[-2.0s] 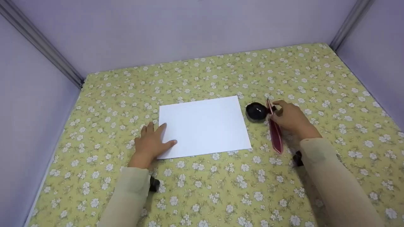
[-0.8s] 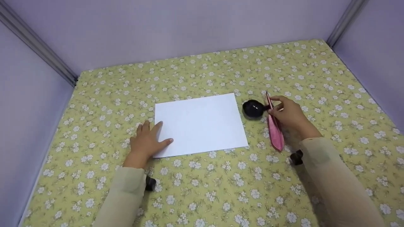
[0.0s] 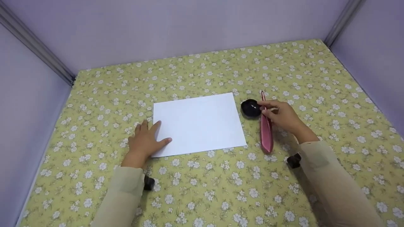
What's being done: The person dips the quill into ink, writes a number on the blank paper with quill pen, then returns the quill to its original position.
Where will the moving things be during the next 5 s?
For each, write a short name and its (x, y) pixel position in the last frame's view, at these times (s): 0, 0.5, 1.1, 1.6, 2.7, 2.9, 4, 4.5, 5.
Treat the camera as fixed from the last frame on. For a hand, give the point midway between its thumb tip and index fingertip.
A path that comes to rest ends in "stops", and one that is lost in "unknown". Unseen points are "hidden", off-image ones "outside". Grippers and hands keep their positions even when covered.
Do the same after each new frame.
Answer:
maroon feather quill pen: (265, 124) (263, 125) (259, 122) (277, 106) (280, 104) (280, 104) (281, 99) (271, 97) (256, 98)
right hand: (260, 107) (261, 106) (258, 108) (258, 104) (260, 106) (260, 106) (259, 98) (248, 97) (235, 99)

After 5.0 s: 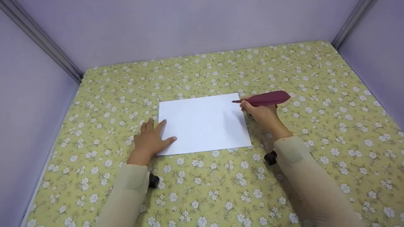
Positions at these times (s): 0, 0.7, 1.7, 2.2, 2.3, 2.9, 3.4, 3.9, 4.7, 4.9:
maroon feather quill pen: (262, 99) (252, 103) (248, 105) (246, 108) (246, 109) (248, 113) (250, 115) (253, 117) (259, 116) (261, 116)
right hand: (241, 100) (234, 106) (232, 112) (229, 116) (229, 118) (230, 123) (233, 126) (236, 128) (242, 127) (244, 127)

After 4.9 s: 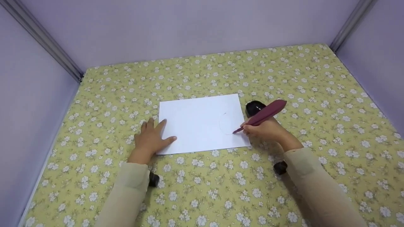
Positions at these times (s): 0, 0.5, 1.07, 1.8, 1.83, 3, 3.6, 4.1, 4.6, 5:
maroon feather quill pen: (261, 116) (263, 114) (262, 111) (256, 109) (256, 109) (247, 111) (246, 112) (248, 111) (256, 105) (263, 103)
right hand: (243, 127) (246, 124) (243, 119) (238, 117) (238, 117) (230, 119) (230, 122) (229, 119) (232, 106) (238, 98)

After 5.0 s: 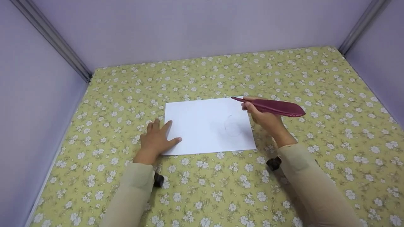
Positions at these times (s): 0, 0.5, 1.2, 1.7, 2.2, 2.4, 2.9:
maroon feather quill pen: (269, 106) (280, 105) (296, 105) (301, 107) (296, 114) (290, 121) hidden
right hand: (244, 100) (255, 97) (271, 98) (278, 100) (280, 109) (279, 113) unknown

